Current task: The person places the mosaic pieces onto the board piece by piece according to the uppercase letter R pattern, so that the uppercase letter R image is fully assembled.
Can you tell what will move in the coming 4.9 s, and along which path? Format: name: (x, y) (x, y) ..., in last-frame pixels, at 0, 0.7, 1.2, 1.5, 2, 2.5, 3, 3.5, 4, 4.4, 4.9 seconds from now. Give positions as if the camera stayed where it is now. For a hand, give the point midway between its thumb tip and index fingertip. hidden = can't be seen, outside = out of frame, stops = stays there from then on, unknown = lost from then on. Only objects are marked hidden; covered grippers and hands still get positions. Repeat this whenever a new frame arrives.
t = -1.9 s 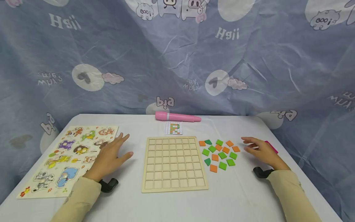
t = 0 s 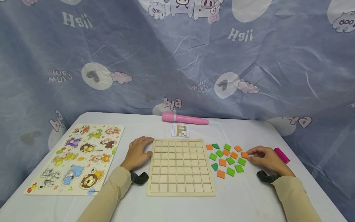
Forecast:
orange square tile: (245, 155) (233, 152) (214, 150) (204, 150) (193, 148) (181, 146) (174, 147) stops
right hand: (253, 157) (239, 153) (221, 151) (211, 151) (200, 148) (189, 146) (180, 147) (178, 149) (178, 149) (179, 147) (191, 147)

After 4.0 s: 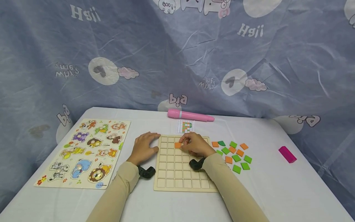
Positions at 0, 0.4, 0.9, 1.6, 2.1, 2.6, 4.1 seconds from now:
right hand: (184, 146) (186, 143) (198, 144) (223, 150) (237, 154) (242, 159) (243, 167)

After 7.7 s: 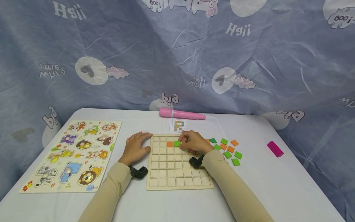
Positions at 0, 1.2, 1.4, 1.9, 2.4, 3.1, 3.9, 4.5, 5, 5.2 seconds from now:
orange square tile: (219, 167) (219, 167) (219, 167) (219, 167) (219, 167) (219, 167) (218, 168) (218, 167) (217, 162) (215, 159)
right hand: (183, 145) (194, 144) (200, 145) (217, 150) (225, 151) (225, 163) (225, 169) (225, 169) (225, 163) (222, 160)

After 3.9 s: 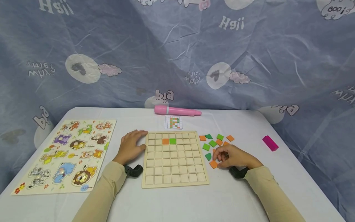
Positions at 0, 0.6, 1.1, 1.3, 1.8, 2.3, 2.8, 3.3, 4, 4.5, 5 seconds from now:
orange square tile: (214, 164) (213, 163) (213, 158) (210, 155) (201, 145) (194, 141) (188, 140) (183, 140) (180, 141) stops
right hand: (221, 165) (221, 164) (220, 159) (217, 156) (208, 146) (200, 142) (193, 140) (188, 140) (186, 142) (187, 141) (203, 145)

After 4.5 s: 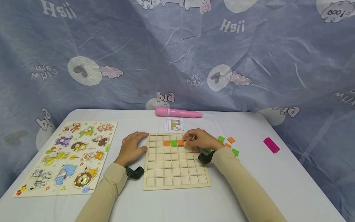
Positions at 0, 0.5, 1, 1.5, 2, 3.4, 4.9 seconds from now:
dark green quarter-circle tile: (209, 158) (209, 158) (209, 158) (209, 158) (209, 158) (207, 148) (187, 142)
right hand: (188, 143) (204, 147) (215, 153) (216, 156) (214, 160) (212, 149) (192, 143)

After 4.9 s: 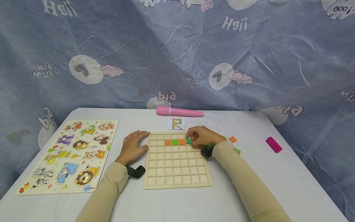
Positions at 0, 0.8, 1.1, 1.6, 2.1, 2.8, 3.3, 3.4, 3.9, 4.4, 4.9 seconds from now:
right hand: (194, 143) (192, 144) (195, 142) (205, 141) (228, 144) (241, 148) (244, 156) (244, 157) (243, 160) (244, 157) (240, 154)

